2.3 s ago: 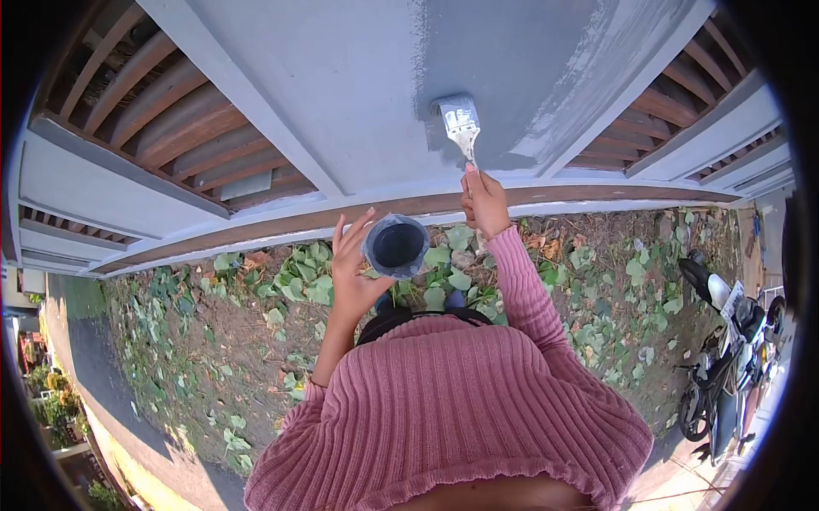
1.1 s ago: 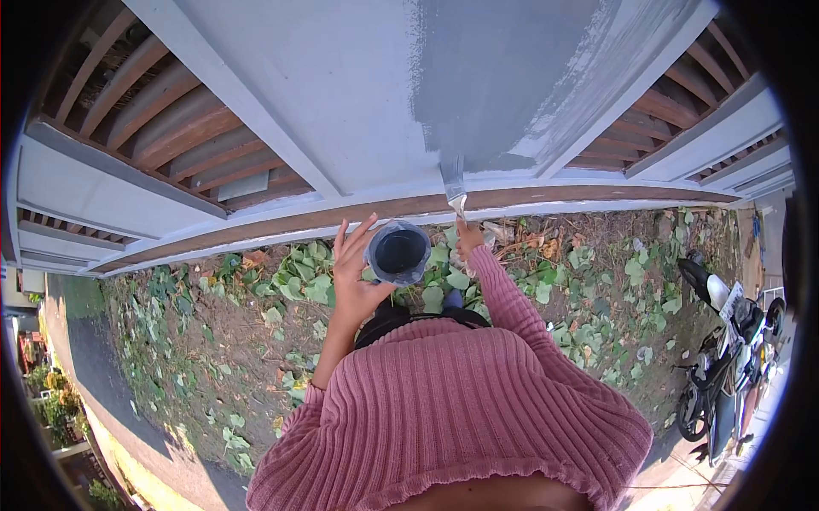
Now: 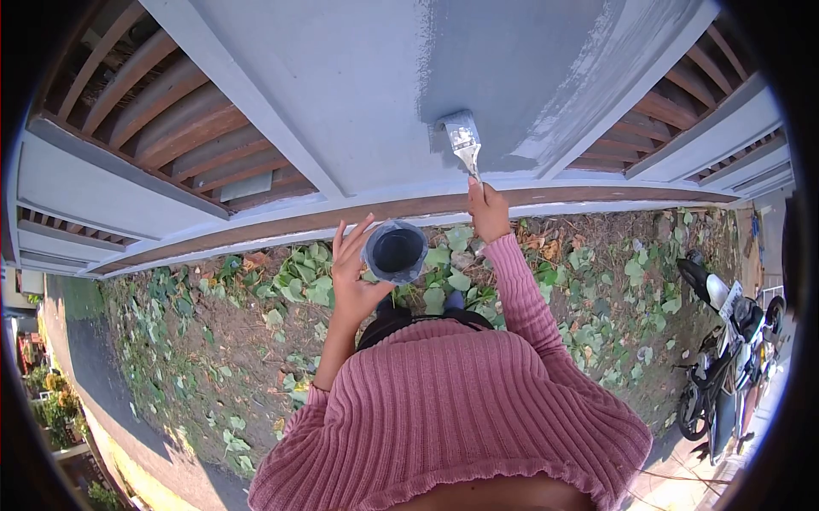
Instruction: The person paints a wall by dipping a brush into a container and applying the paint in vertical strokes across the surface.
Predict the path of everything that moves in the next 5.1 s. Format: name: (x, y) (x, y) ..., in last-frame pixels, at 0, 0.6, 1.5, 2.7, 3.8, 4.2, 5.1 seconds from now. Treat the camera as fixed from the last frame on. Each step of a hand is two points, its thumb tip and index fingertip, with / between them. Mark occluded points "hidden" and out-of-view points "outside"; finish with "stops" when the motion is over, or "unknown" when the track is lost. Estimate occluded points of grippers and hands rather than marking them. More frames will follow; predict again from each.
paintbrush with white handle: (468, 156) (494, 103) (467, 223) (468, 217) (457, 188) (461, 193) (465, 172)
cut plastic bottle of gray paint: (395, 252) (396, 252) (397, 250) (378, 255) (378, 252) (382, 254) (373, 259)
left hand: (401, 270)/(390, 234) (404, 268)/(390, 234) (410, 268)/(396, 240) (391, 270)/(374, 239) (391, 270)/(374, 242) (395, 269)/(377, 243) (385, 275)/(367, 247)
right hand: (472, 180)/(472, 203) (491, 131)/(483, 149) (465, 238)/(468, 251) (470, 227)/(467, 245) (460, 198)/(458, 215) (462, 201)/(460, 217) (467, 183)/(466, 200)

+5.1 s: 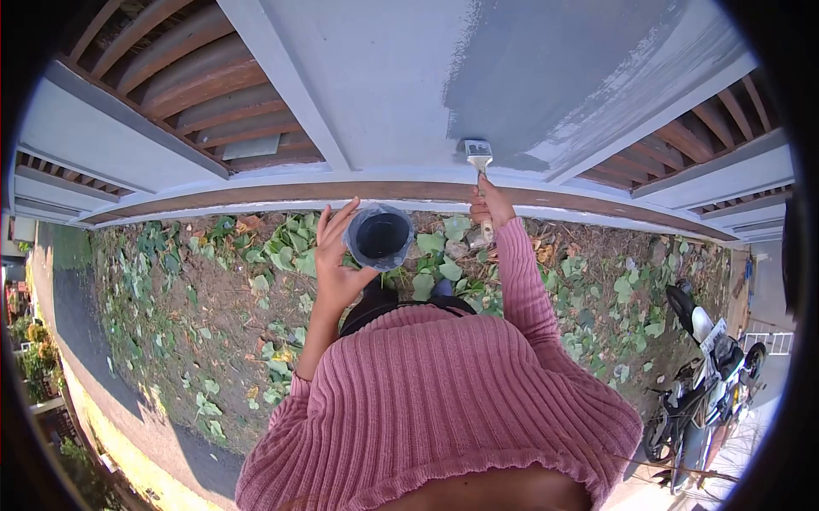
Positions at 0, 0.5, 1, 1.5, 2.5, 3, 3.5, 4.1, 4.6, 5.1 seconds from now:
paintbrush with white handle: (480, 164) (530, 135) (467, 163) (453, 195) (476, 118) (513, 36) outside hidden outside (469, 119)
cut plastic bottle of gray paint: (380, 238) (369, 230) (386, 222) (382, 235) (364, 225) (360, 217) (390, 216) (402, 222) (421, 237) (428, 258)
left hand: (390, 256)/(375, 224) (378, 251)/(366, 219) (391, 241)/(382, 205) (390, 257)/(379, 224) (371, 246)/(361, 209) (364, 238)/(357, 201) (390, 242)/(387, 196) (406, 246)/(400, 204) (427, 258)/(412, 219) (440, 276)/(427, 248)
right hand: (480, 175)/(476, 192) (524, 172)/(504, 195) (462, 181)/(456, 201) (450, 204)/(446, 220) (477, 140)/(466, 169) (521, 75)/(501, 113) outside/(542, 20) unknown

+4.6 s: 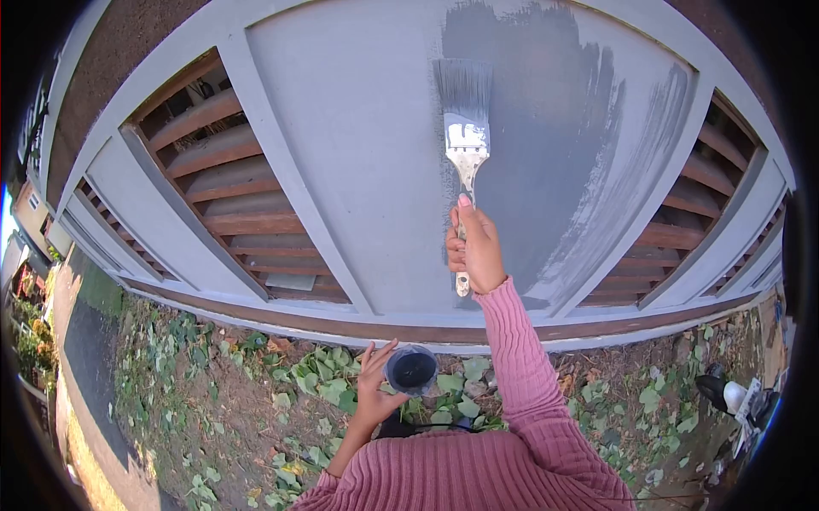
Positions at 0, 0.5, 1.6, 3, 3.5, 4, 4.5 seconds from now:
paintbrush with white handle: (467, 161) (460, 275) hidden (493, 267) (516, 154) (508, 210) (493, 324)
cut plastic bottle of gray paint: (412, 370) (418, 386) hidden (455, 414) (443, 410) (458, 403) (469, 406)
left hand: (416, 386)/(406, 357) (427, 401)/(418, 379) unknown
right hand: (467, 195)/(459, 225) (460, 302)/(454, 319) (453, 378)/(456, 392) (501, 291)/(491, 304) (524, 195)/(506, 214) (516, 244)/(503, 259) (493, 344)/(489, 354)

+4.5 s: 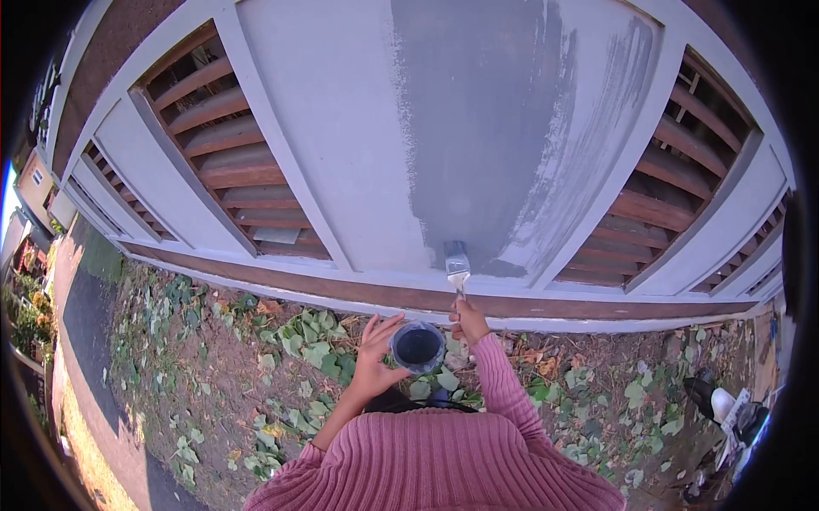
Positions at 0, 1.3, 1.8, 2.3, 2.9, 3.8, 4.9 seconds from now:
paintbrush with white handle: (458, 278) (470, 161) (465, 287) (469, 171) (421, 45) (418, 264) (410, 232)
cut plastic bottle of gray paint: (417, 347) (418, 345) (419, 345) (413, 347) (405, 349) (398, 360) (384, 354)
left hand: (415, 367)/(410, 330) (414, 365)/(411, 330) (419, 364)/(415, 328) (411, 366)/(407, 333) (403, 369)/(398, 333) (400, 375)/(392, 343) (389, 370)/(381, 339)
right hand: (457, 298)/(453, 308) (467, 195)/(461, 211) (463, 305)/(461, 316) (472, 201)/(469, 221) (420, 80)/(416, 103) (413, 283)/(413, 294) (408, 257)/(407, 272)

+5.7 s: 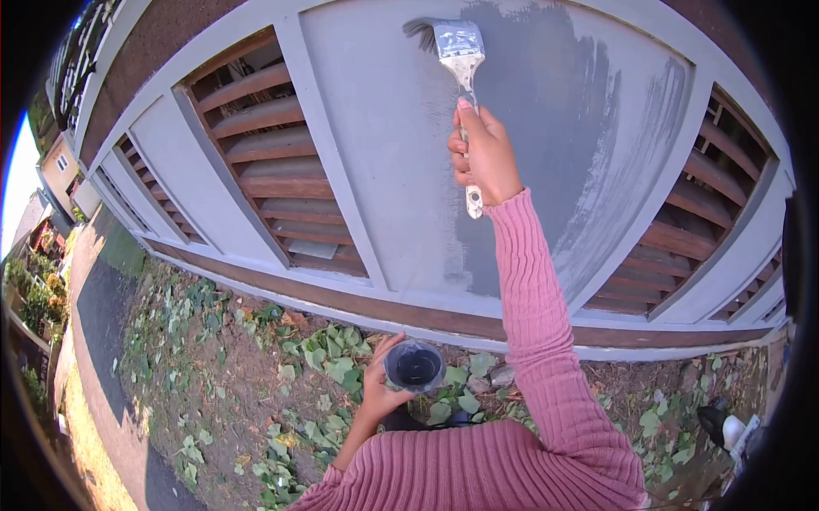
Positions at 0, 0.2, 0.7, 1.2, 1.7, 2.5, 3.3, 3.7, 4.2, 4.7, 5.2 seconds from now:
paintbrush with white handle: (463, 70) (467, 91) (606, 312) (565, 344) (508, 329) (543, 312) (504, 330) (530, 340) (559, 336) (494, 347) (473, 347)
cut plastic bottle of gray paint: (415, 368) (424, 360) (425, 294) (446, 287) (460, 305) (447, 311) (431, 333) (435, 330) (407, 295) (388, 257) (402, 250)
left hand: (424, 385)/(411, 352) (437, 380)/(424, 338) (430, 312)/(411, 265) (444, 300)/(442, 256) (457, 315)/(462, 277) (448, 327)/(451, 284) (431, 347)/(434, 309) (434, 346)/(431, 304) (425, 315)/(407, 287) (386, 264)/(371, 244) (396, 252)/(381, 240)
right hand: (463, 102)/(461, 128) (472, 127)/(471, 153) (624, 361)/(606, 342) (624, 387)/(611, 353) (596, 357)/(576, 321) (606, 327)/(589, 313) (565, 331)/(546, 325) (577, 352)/(555, 345) (582, 368)/(561, 354) (517, 378)/(501, 362) (502, 377)/(484, 364)

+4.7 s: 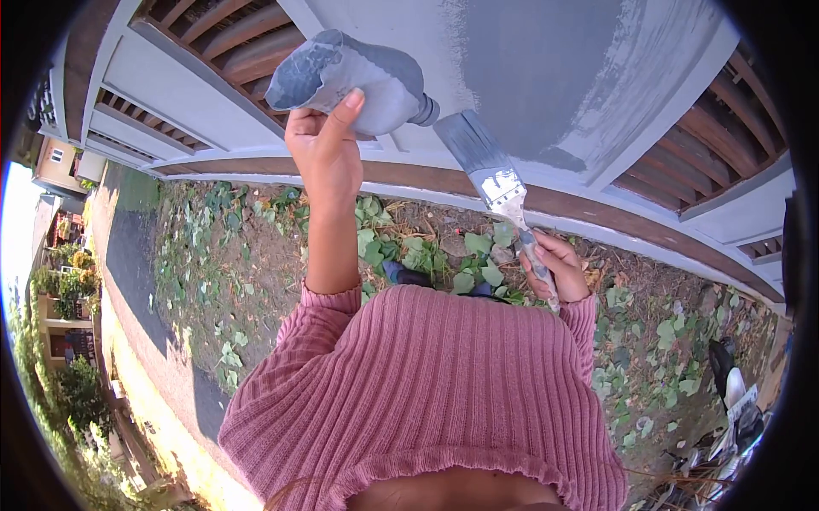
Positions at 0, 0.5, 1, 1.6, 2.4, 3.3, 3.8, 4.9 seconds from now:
paintbrush with white handle: (509, 206) (482, 203) (498, 194) (463, 120) outside (458, 127) (459, 145) (474, 97)
cut plastic bottle of gray paint: (352, 87) (365, 74) (300, 102) (310, 211) (320, 207) (339, 194) (333, 195) (356, 185)
left hand: (347, 93)/(330, 76) (355, 75)/(338, 68) (323, 106)/(289, 100) (330, 219)/(306, 208) (342, 217)/(316, 201) (359, 205)/(335, 189) (353, 204)/(332, 188) (377, 198)/(354, 178)
right hand: (537, 247)/(518, 226) (518, 244)/(497, 226) (526, 238)/(502, 222) (470, 143)/(464, 146) outside (459, 152)/(453, 154) (457, 166)/(452, 169) (472, 127)/(462, 130)

